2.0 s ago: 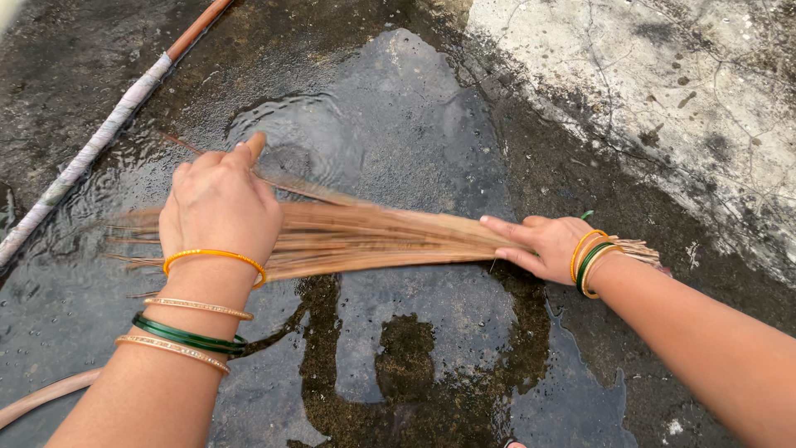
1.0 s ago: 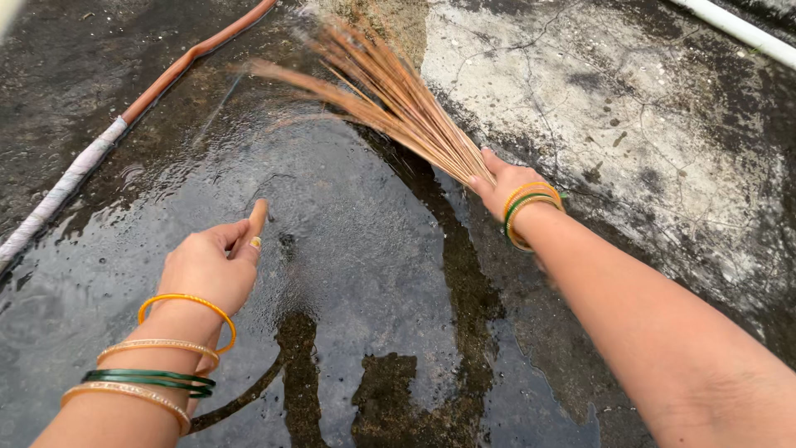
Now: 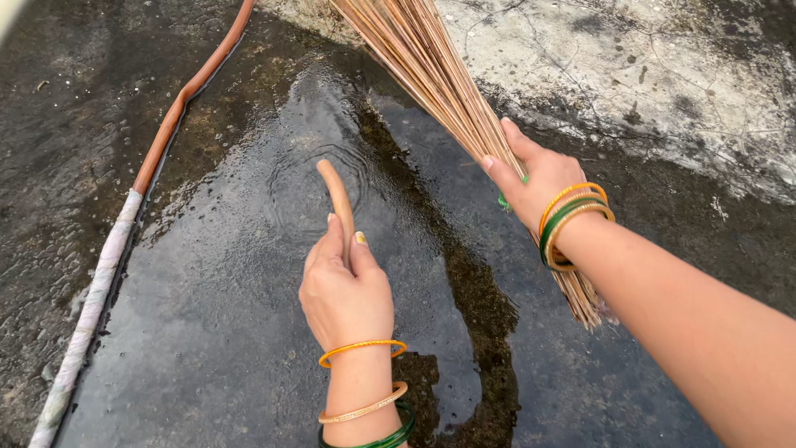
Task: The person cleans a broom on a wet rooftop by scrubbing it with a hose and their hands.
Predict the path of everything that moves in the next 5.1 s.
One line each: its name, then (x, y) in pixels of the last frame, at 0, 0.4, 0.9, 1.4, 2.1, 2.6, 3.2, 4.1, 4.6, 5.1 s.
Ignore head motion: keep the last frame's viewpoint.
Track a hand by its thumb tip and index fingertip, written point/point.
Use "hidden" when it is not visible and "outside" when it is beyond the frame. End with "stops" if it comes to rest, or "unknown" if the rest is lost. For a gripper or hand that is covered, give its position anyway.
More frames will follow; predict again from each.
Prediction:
stick broom tied with green string: (473, 122) (412, 233) (465, 252) (440, 226) (545, 436) outside outside outside outside outside
orange rubber hose: (338, 197) (346, 193) (409, 215) (425, 214) (664, 333) outside outside outside outside outside
left hand: (355, 236)/(333, 215) (363, 234)/(343, 207) (425, 261)/(405, 225) (443, 263)/(424, 231) (650, 360)/(649, 329) outside outside outside outside outside
right hand: (488, 166)/(508, 124) (422, 273)/(431, 235) (473, 306)/(502, 266) (431, 326)/(452, 285) outside outside outside outside outside outside

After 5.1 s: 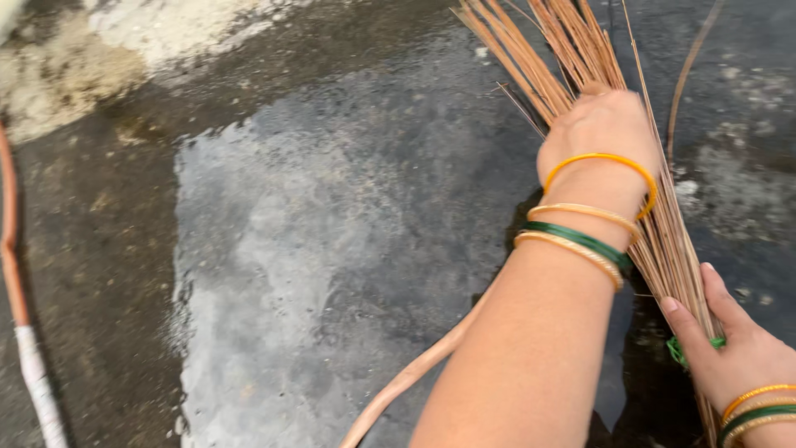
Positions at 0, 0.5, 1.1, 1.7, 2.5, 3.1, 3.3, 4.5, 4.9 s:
stick broom tied with green string: (665, 236) outside outside outside outside outside outside outside outside
orange rubber hose: (595, 90) (783, 108) outside outside outside hidden hidden outside outside
left hand: (629, 124)/(594, 106) (737, 170)/(787, 89) outside outside outside unknown
right hand: (664, 305)/(716, 272) outside outside outside outside outside outside outside outside

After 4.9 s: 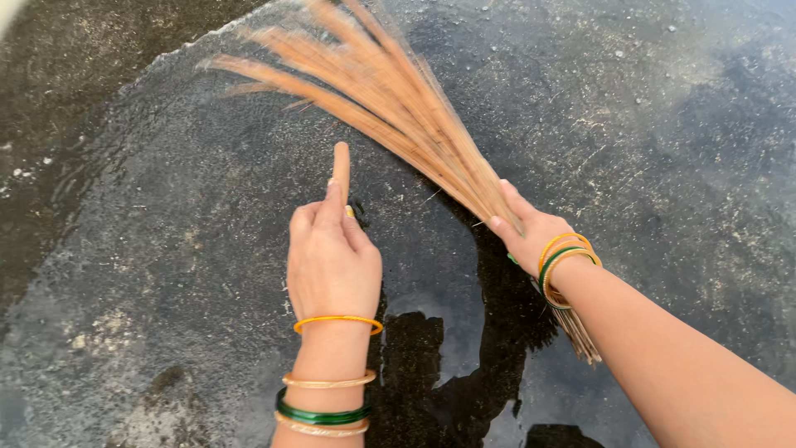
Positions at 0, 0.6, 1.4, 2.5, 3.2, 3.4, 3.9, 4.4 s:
stick broom tied with green string: (454, 168) (440, 259) (699, 78) (700, 150) (636, 75) (470, 83) (644, 22) (678, 50)
orange rubber hose: (341, 168) (465, 131) (610, 56) (795, 5) outside outside outside outside
left hand: (348, 214)/(338, 174) (451, 167)/(442, 134) (598, 95)/(593, 61) (731, 40)/(774, 7) outside outside outside outside
right hand: (492, 219)/(504, 177) (541, 288)/(505, 254) (697, 117)/(717, 91) (782, 226)/(770, 178) (683, 144)/(690, 104) (577, 157)/(561, 127) (652, 49)/(678, 30) (754, 117)/(751, 71)

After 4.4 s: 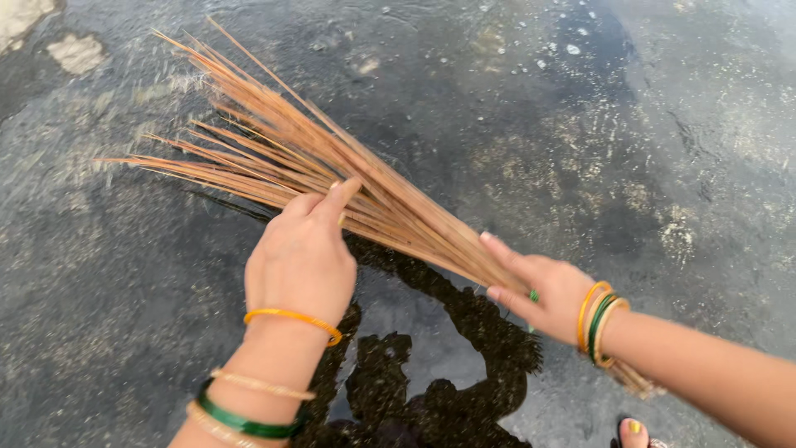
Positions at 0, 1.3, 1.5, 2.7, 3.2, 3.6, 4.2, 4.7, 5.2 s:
stick broom tied with green string: (404, 221) (591, 165) (625, 132) (550, 143) (421, 131) (445, 63) (595, 122) (454, 56) (593, 97)
orange rubber hose: (347, 189) (491, 145) (507, 93) (522, 59) (398, 15) (405, 28) (423, 28) (386, 7) (431, 1)
left hand: (331, 223)/(348, 182) (468, 180)/(472, 152) (479, 121)/(484, 99) (479, 84)/(524, 50) (388, 56)/(395, 13) (399, 49)/(392, 30) (419, 48)/(409, 36) (385, 33)/(375, 15) (429, 31)/outside
right hand: (492, 293)/(481, 229) (658, 219)/(656, 181) (653, 181)/(664, 141) (620, 193)/(613, 155) (495, 190)/(485, 152) (466, 106)/(479, 75) (555, 152)/(588, 145) (448, 102)/(474, 68) (559, 132)/(583, 130)

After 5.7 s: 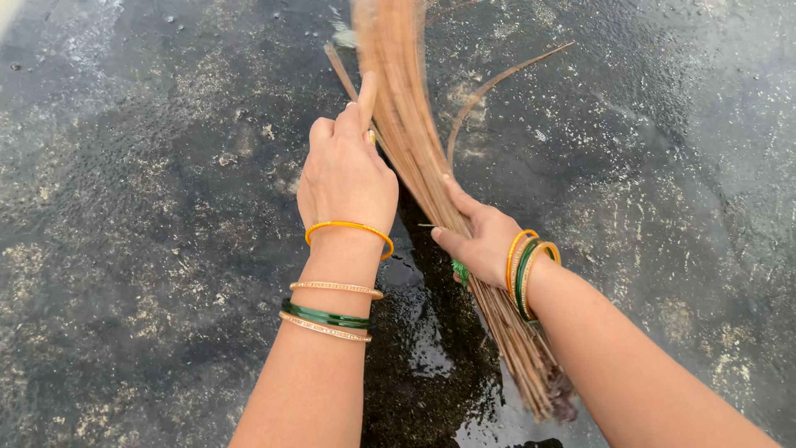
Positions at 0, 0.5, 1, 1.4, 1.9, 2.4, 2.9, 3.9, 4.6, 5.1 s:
stick broom tied with green string: (429, 180) (560, 168) (502, 144) (507, 156) (520, 143) (460, 169) (573, 147) (593, 132) (645, 139) (625, 165)
orange rubber hose: (367, 97) (386, 101) (394, 109) (385, 109) (402, 113) (404, 102) (346, 119) (475, 93) (573, 95) outside
left hand: (368, 138)/(355, 103) (381, 142)/(376, 98) (386, 148)/(378, 109) (375, 149)/(366, 109) (392, 152)/(380, 113) (393, 142)/(382, 108) (335, 156)/(327, 123) (452, 116)/(446, 122) (559, 129)/(548, 95) (701, 46)/outside
right hand: (428, 229)/(438, 157) (545, 213)/(578, 167) (526, 209)/(532, 152) (492, 204)/(525, 154) (523, 190)/(551, 118) (447, 215)/(476, 156) (555, 185)/(583, 148) (584, 182)/(616, 133) (627, 174)/(660, 140) (629, 229)/(641, 165)

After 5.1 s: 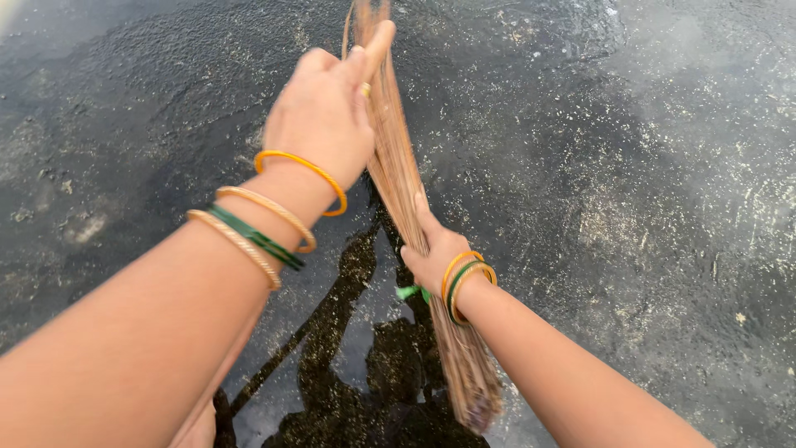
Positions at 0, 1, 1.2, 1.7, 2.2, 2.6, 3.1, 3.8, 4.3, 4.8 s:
stick broom tied with green string: (402, 193) (187, 170) (184, 135) (343, 97) (51, 159) outside (167, 226) outside outside outside
orange rubber hose: (377, 47) (84, 40) (31, 39) (6, 68) outside outside outside outside outside outside
left hand: (361, 91)/(363, 51) (95, 73)/(88, 47) (61, 79)/(16, 18) (54, 117)/outside outside outside outside outside outside outside
right hand: (407, 253)/(423, 191) (188, 206)/(188, 149) (226, 179)/(219, 142) (339, 135)/(356, 111) (68, 194)/(55, 142) outside (39, 216)/(63, 207) outside outside outside

